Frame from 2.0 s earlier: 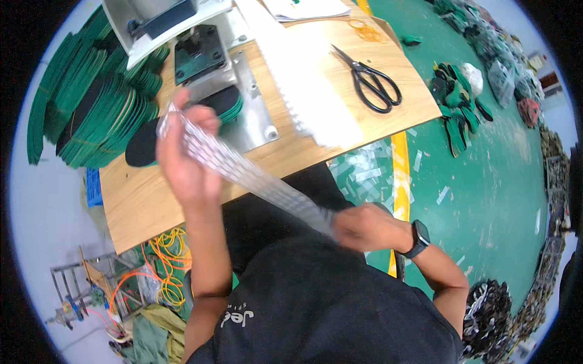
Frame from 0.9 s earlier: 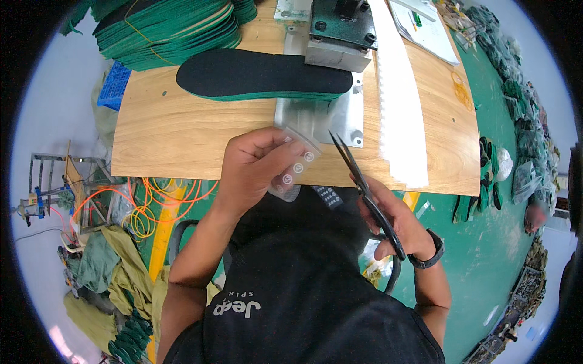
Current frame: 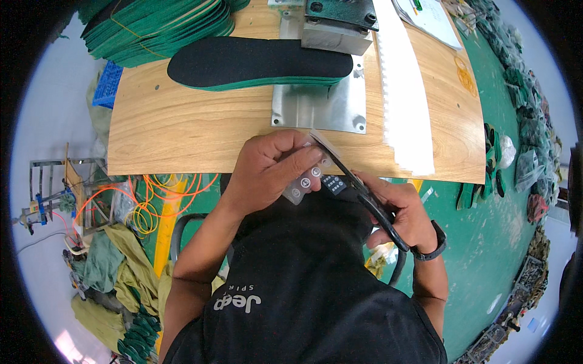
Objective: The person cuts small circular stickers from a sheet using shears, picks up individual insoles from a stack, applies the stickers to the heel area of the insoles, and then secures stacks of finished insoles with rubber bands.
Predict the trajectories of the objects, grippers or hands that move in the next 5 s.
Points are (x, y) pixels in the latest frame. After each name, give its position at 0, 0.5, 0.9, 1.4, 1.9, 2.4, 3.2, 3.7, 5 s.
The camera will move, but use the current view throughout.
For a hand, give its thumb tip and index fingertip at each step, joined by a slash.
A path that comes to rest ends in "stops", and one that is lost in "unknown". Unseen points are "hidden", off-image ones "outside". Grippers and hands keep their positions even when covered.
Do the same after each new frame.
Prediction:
clear strip of white logo stickers: (302, 186) (314, 200) (308, 178) (335, 175) (319, 141) (318, 131) (324, 123) (321, 122) (326, 127)
black shears: (366, 196) (376, 208) (458, 114) (457, 107) stops
left hand: (315, 155)/(321, 160) (327, 176)/(329, 185) (355, 221)/(352, 215) (328, 168)/(330, 162) (287, 82)/(279, 36) (272, 81)/(272, 34) (275, 79)/(275, 36) (276, 80)/(279, 37) (246, 54)/(250, 51)
right hand: (364, 251)/(359, 178) (363, 236)/(374, 182) (456, 127)/(470, 115) (413, 142)/(424, 124) (337, 124)/(330, 138) (333, 90)/(324, 106) (338, 72)/(332, 89) (337, 71)/(329, 90) (339, 77)/(331, 93)

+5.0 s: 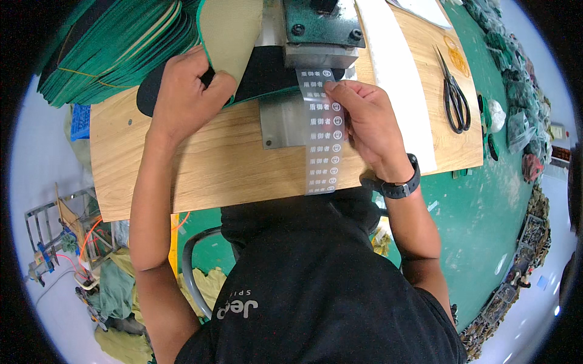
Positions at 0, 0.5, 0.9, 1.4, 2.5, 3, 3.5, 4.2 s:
stack of black and green insoles: (242, 75) (242, 73) (233, 74) (235, 77) (230, 73) (239, 74) (245, 70) (227, 72)
left hand: (221, 72)/(225, 67) (256, 89)/(242, 52) (212, 52)/(217, 34) (219, 58)/(220, 43) (203, 57)/(210, 49) (232, 71)/(226, 54) (252, 88)/(241, 49) (217, 55)/(219, 51)
right hand: (331, 83)/(325, 103) (340, 94)/(329, 111) (330, 85)/(323, 100) (322, 82)/(314, 104) (321, 82)/(317, 104) (322, 82)/(318, 106) (345, 91)/(336, 99) (324, 83)/(325, 105)

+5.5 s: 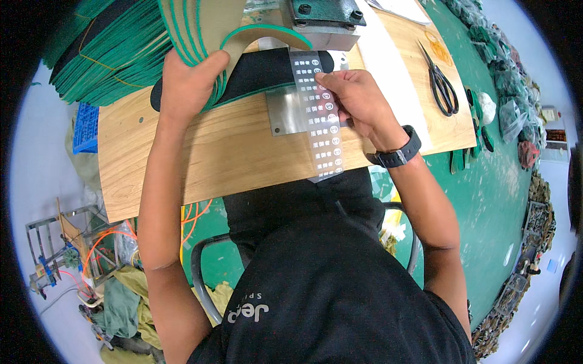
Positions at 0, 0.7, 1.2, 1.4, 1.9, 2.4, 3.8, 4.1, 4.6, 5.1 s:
clear strip of white logo stickers: (324, 124) (322, 128) (326, 124) (322, 122) (321, 126) (338, 126) (318, 125) (315, 125) (332, 130) (315, 123)
stack of black and green insoles: (231, 69) (254, 66) (232, 67) (228, 65) (240, 66) (253, 66) (229, 67) (237, 61) (255, 61) (216, 61)
left hand: (221, 51)/(222, 51) (260, 86)/(253, 29) (233, 60)/(229, 50) (222, 57)/(220, 54) (242, 68)/(234, 46) (254, 84)/(246, 31) (227, 62)/(220, 60) (246, 75)/(230, 46) (254, 80)/(244, 45) (219, 56)/(214, 52)
right hand: (318, 75)/(318, 92) (324, 76)/(325, 98) (330, 78)/(330, 95) (323, 77)/(324, 93) (321, 78)/(327, 99) (352, 84)/(348, 98) (320, 82)/(326, 100) (322, 81)/(326, 102) (352, 85)/(347, 99) (316, 83)/(322, 101)

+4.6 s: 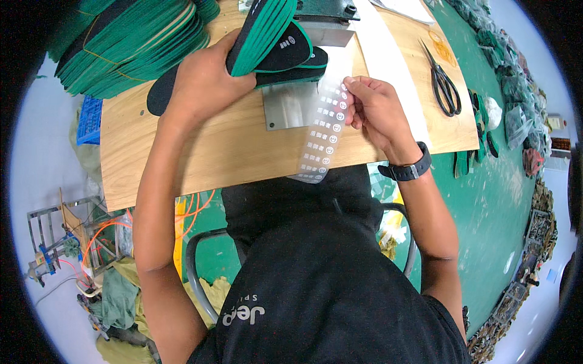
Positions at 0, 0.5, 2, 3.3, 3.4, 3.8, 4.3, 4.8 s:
clear strip of white logo stickers: (327, 126) (309, 119) (311, 119) (309, 120) (308, 119) (305, 117) (309, 116) (312, 114)
stack of black and green insoles: (251, 56) (214, 56) (225, 50) (208, 51) (207, 50) (211, 48) (212, 46) (220, 41)
left hand: (250, 76)/(242, 41) (215, 52)/(211, 48) (226, 60)/(218, 43) (208, 49)/(202, 44) (207, 50)/(202, 44) (211, 53)/(203, 50) (211, 49)/(205, 47) (221, 55)/(212, 45)
right hand: (348, 81)/(343, 95) (312, 79)/(318, 97) (318, 77)/(321, 97) (320, 82)/(322, 98) stops

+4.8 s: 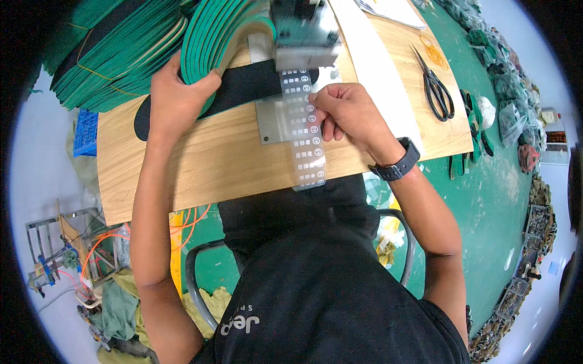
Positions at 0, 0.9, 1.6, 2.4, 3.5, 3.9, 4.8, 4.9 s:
clear strip of white logo stickers: (305, 129) (358, 113) stops
stack of black and green insoles: (213, 56) (205, 115) (182, 155) (492, 97) (443, 84) stops
stack of black and green insoles: hidden hidden hidden hidden (131, 163) (194, 170) (205, 171) (205, 171)
yellow rubber band: hidden hidden hidden hidden (128, 202) (210, 205) (218, 222) (227, 244)
left hand: (214, 71)/(205, 61) (190, 148)/(182, 99) (159, 195)/(124, 129) unknown
right hand: (313, 97)/(315, 113) (438, 86)/(437, 82) (219, 172)/(201, 126) (499, 104)/(500, 87) (183, 206)/(144, 179) (243, 198)/(244, 195) (250, 230)/(260, 222) (281, 275)/(294, 261)

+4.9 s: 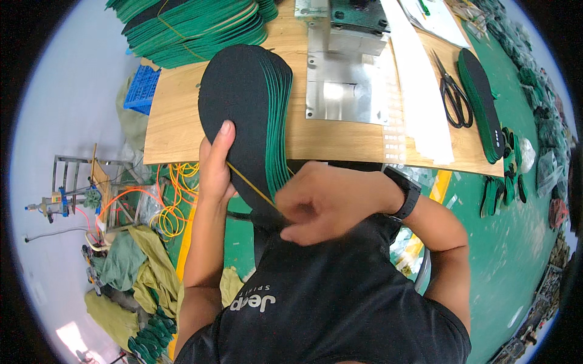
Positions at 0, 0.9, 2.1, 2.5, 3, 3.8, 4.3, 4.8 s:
stack of black and green insoles: (251, 132) (249, 122) (265, 130) (267, 116) (268, 115) (283, 122) stops
yellow rubber band: (253, 186) (318, 86) (355, 101) (362, 98) (360, 92) (381, 104) (388, 98) (375, 109)
left hand: (222, 122)/(239, 108) (134, 141)/(143, 67) (229, 157)/(202, 108) (226, 146)/(196, 92) (223, 140)/(202, 98) (225, 150)/(203, 112) (204, 123)/(201, 99) (177, 109)/(208, 90)
right hand: (294, 229)/(310, 220) (277, 148)/(270, 102) (318, 138)/(319, 93) (326, 138)/(330, 85) (330, 136)/(327, 82) (347, 140)/(346, 93) (349, 124)/(360, 92) (346, 126)/(357, 87)

